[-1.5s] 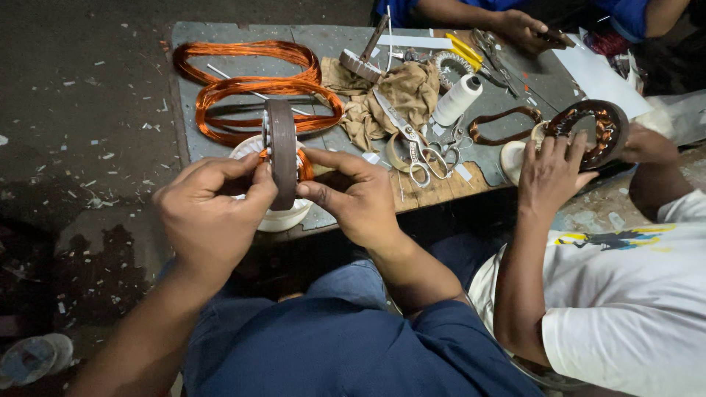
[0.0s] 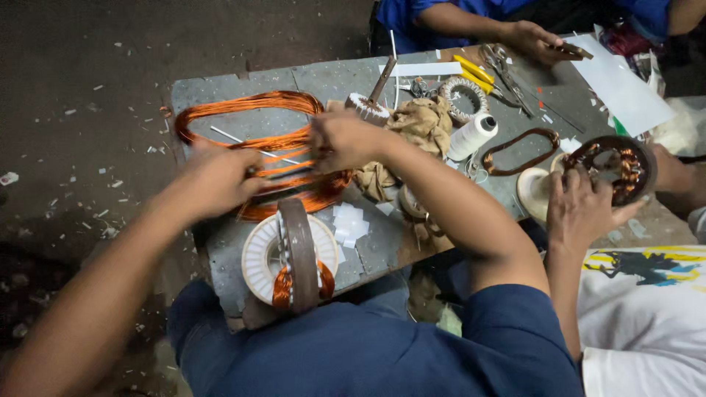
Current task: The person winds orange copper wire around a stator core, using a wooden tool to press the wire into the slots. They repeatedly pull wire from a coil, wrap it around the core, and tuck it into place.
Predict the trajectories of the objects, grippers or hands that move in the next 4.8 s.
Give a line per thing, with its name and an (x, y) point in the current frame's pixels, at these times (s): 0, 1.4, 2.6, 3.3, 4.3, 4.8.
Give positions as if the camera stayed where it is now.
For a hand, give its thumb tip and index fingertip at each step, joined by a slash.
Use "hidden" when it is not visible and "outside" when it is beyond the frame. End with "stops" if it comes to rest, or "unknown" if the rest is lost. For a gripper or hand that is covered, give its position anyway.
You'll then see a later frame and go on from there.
ring-shaped metal stator core: (298, 255) (298, 255) (298, 255) (298, 255) (244, 264) (233, 268)
thin orange copper wire coil: (285, 169) (212, 167) (88, 268) (182, 248) (270, 241) (273, 246)
left hand: (265, 185)/(256, 172) (110, 190)/(103, 208) (148, 278)/(145, 275) (202, 295)/(199, 277) (204, 296)/(205, 261) (205, 282)/(217, 267)
right hand: (321, 171)/(319, 158) (296, 92)/(314, 112) (198, 196)/(200, 197) (299, 209)/(300, 233) outside/(318, 299) (263, 321)/(251, 285)

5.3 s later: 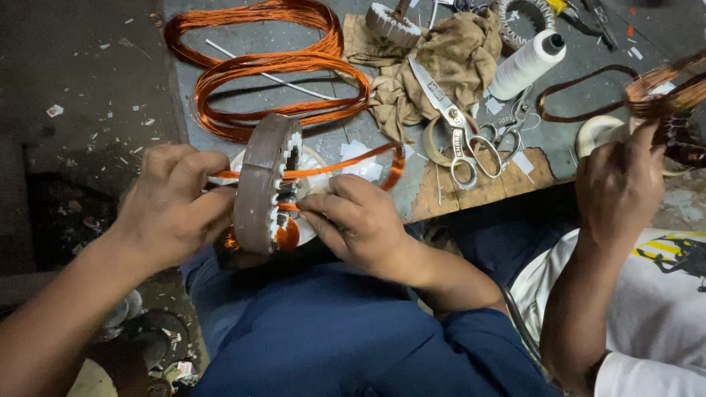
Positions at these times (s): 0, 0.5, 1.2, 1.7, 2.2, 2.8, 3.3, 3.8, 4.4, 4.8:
ring-shaped metal stator core: (265, 183) (263, 186) (267, 179) (272, 182) (278, 187) (284, 191) (278, 191) (282, 193) (279, 190) (256, 188)
thin orange copper wire coil: (303, 185) (308, 187) (317, 185) (321, 187) (327, 183) (331, 187) (326, 184) (330, 186) (332, 181) (318, 187)
left hand: (233, 211)/(231, 198) (228, 216)/(236, 200) (236, 264)/(234, 223) (296, 269)/(264, 220) (293, 246)/(266, 206) (304, 254)/(274, 204) (299, 257)/(275, 202) (305, 263)/(277, 205) (234, 232)/(254, 182) (254, 174)/(252, 169)
right hand: (309, 217)/(306, 202) (309, 220)/(312, 206) (351, 226)/(333, 204) (356, 252)/(364, 222) outside outside (323, 219)/(324, 204) (326, 221)/(328, 202) (342, 224)/(315, 207) (336, 199)/(335, 182)

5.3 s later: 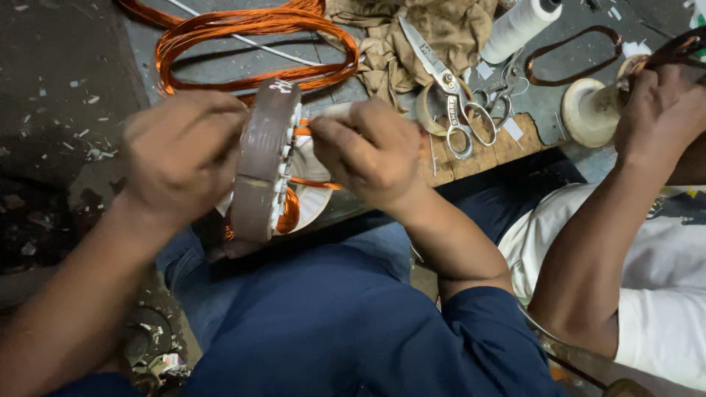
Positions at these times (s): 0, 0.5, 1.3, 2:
thin orange copper wire coil: (309, 156) (316, 157) (343, 156) (329, 156)
left hand: (255, 124)/(247, 112) (247, 128)/(244, 115) (275, 143)/(251, 137) (280, 112)/(259, 67)
right hand: (314, 132)/(314, 119) (315, 142)/(314, 130) (470, 142)/(460, 123) (425, 130)/(434, 116)

